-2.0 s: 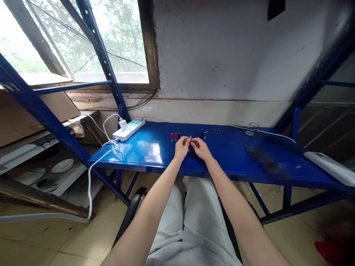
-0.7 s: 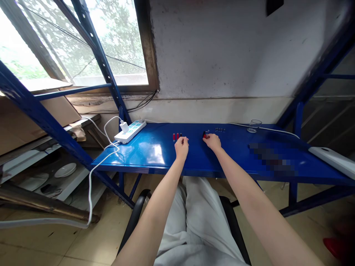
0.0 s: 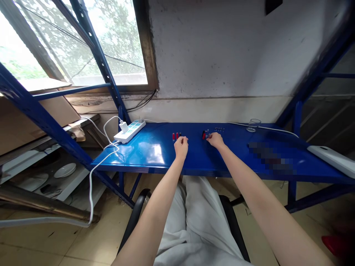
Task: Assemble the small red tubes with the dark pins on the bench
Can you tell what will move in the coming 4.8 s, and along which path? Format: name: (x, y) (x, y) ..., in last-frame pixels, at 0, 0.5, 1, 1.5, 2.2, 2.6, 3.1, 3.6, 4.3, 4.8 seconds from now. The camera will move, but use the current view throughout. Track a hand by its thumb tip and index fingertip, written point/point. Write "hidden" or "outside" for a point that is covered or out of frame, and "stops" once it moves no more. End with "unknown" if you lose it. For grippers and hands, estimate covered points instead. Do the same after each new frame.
small black tube: (180, 134) (180, 134) (180, 134) (184, 136) (190, 139) stops
left hand: (186, 137)/(189, 141) (178, 137)/(182, 139) (174, 134)/(176, 134) (183, 141)/(180, 132) (189, 136)/(190, 135) (192, 139)/(192, 138) (192, 139)/(192, 139) (191, 139)/(192, 139) (189, 138)/(189, 144) (189, 136)/(189, 144)
right hand: (207, 139)/(208, 139) (206, 139)/(208, 140) (204, 135)/(203, 136) (199, 139)/(197, 140) (199, 138)/(199, 141) (199, 138)/(199, 143) (199, 139)/(199, 144) stops

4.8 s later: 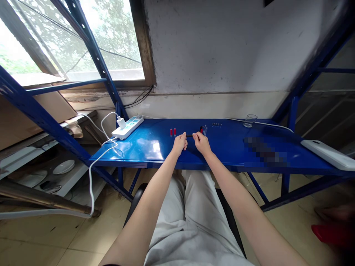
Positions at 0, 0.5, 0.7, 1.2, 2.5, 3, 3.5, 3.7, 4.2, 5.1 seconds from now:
small clear tube: hidden hidden hidden hidden hidden hidden (191, 134) (190, 134) (191, 131) (206, 132)
right hand: (193, 134)/(194, 140) (196, 133)/(196, 138) (196, 133)/(196, 138) (194, 134)/(195, 139) (193, 134)/(193, 138) (195, 134)/(194, 136) (194, 134)/(193, 137) (193, 135)/(193, 135) (195, 134)/(194, 134) (202, 134)/(204, 136)

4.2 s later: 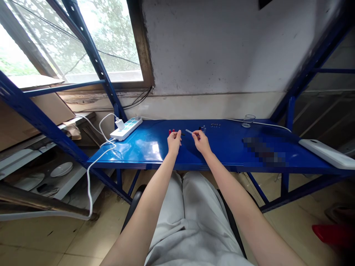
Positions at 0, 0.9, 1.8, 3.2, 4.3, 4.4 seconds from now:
small red tube: (174, 131) (174, 131) (174, 131) (174, 132) (181, 120) (182, 122)
small clear tube: (189, 132) (204, 132) (205, 134) hidden hidden hidden
left hand: (181, 131)/(181, 136) (186, 136)/(188, 138) (185, 137)/(188, 139) (175, 132)/(175, 129) (181, 120)/(181, 119) (181, 122)/(181, 121)
right hand: (193, 134)/(192, 135) (201, 135)/(202, 137) (204, 137)/(205, 137) (193, 137)/(191, 138) (194, 136)/(192, 136) (194, 135)/(192, 135)

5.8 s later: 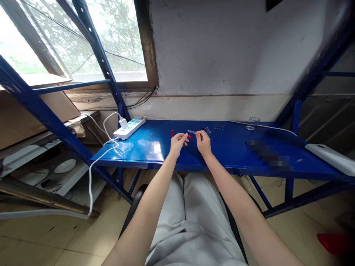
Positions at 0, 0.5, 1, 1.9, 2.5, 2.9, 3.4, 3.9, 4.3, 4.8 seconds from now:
small red tube: (189, 137) (191, 138) (195, 136) (204, 138) stops
small red tube: (172, 134) (172, 134) (172, 134) (172, 134) (172, 134) (172, 134) (175, 134) (176, 133) (178, 133) (184, 137)
small clear tube: (191, 132) hidden hidden hidden (208, 138) (208, 137) (208, 137) hidden hidden hidden
left hand: (187, 134)/(187, 137) (189, 135)/(188, 136) (185, 135)/(187, 136) (189, 138)/(190, 140) (189, 138)/(190, 141) (189, 138)/(190, 141) (173, 132)/(176, 133) (176, 129)/(173, 124) (175, 129)/(178, 133) (181, 133)/(182, 135)
right hand: (198, 133)/(195, 136) (187, 140)/(188, 143) (194, 138)/(194, 139) (203, 141)/(205, 143) (206, 142)/(208, 143) (206, 140)/(208, 143) (207, 141)/(211, 143) (193, 132)/(190, 133) (189, 133)/(187, 133) (189, 134)/(189, 140)

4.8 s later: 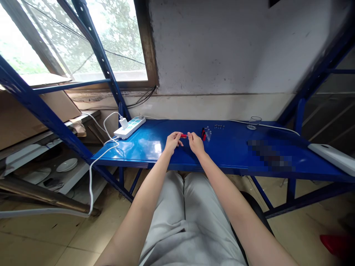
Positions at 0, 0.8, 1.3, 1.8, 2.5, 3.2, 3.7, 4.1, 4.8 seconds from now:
small red tube: (184, 136) (181, 135) (175, 131) (204, 137) (205, 139) (189, 135) (177, 133) (177, 134) (182, 136)
small clear tube: hidden hidden (188, 133) (209, 138) (210, 139) (207, 132) (182, 135) (182, 136) hidden
left hand: (181, 132)/(182, 135) (178, 130)/(180, 134) (178, 130)/(177, 132) (206, 140)/(204, 141) (205, 142)/(205, 136) (187, 135)/(186, 134) (173, 134)/(173, 134) (173, 134)/(173, 134) (179, 135)/(181, 133)
right hand: (189, 133)/(189, 140) (186, 136)/(184, 137) (188, 136)/(188, 137) (208, 141)/(210, 143) (209, 142)/(211, 143) (207, 134)/(207, 135) (184, 137)/(184, 138) stops

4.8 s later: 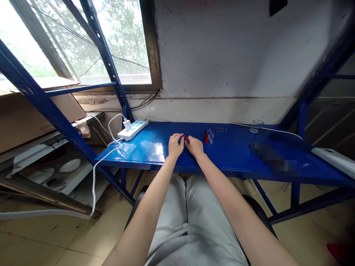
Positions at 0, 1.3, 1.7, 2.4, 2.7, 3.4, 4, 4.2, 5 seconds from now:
small red tube: (206, 138) (206, 138) (206, 138) (206, 138) (207, 140) (199, 138) (198, 138) (198, 138) (195, 137)
small red tube: (185, 138) (174, 136) stops
small clear tube: hidden hidden hidden hidden hidden hidden (213, 137) (213, 136) (202, 139)
left hand: (182, 138)/(184, 135) (175, 137)/(174, 139) (176, 138)/(174, 139) (205, 143)/(207, 135) (205, 141)/(207, 138) (197, 139)/(197, 138) (197, 138)/(196, 138) (196, 138)/(196, 138) (193, 137)/(192, 137)
right hand: (187, 141)/(188, 141) (187, 140)/(186, 139) (189, 136)/(188, 135) (216, 142)/(215, 141) (213, 143)/(213, 143) (208, 140)/(212, 144) (207, 143)/(211, 144) (209, 144)/(210, 145) (206, 140)/(204, 140)

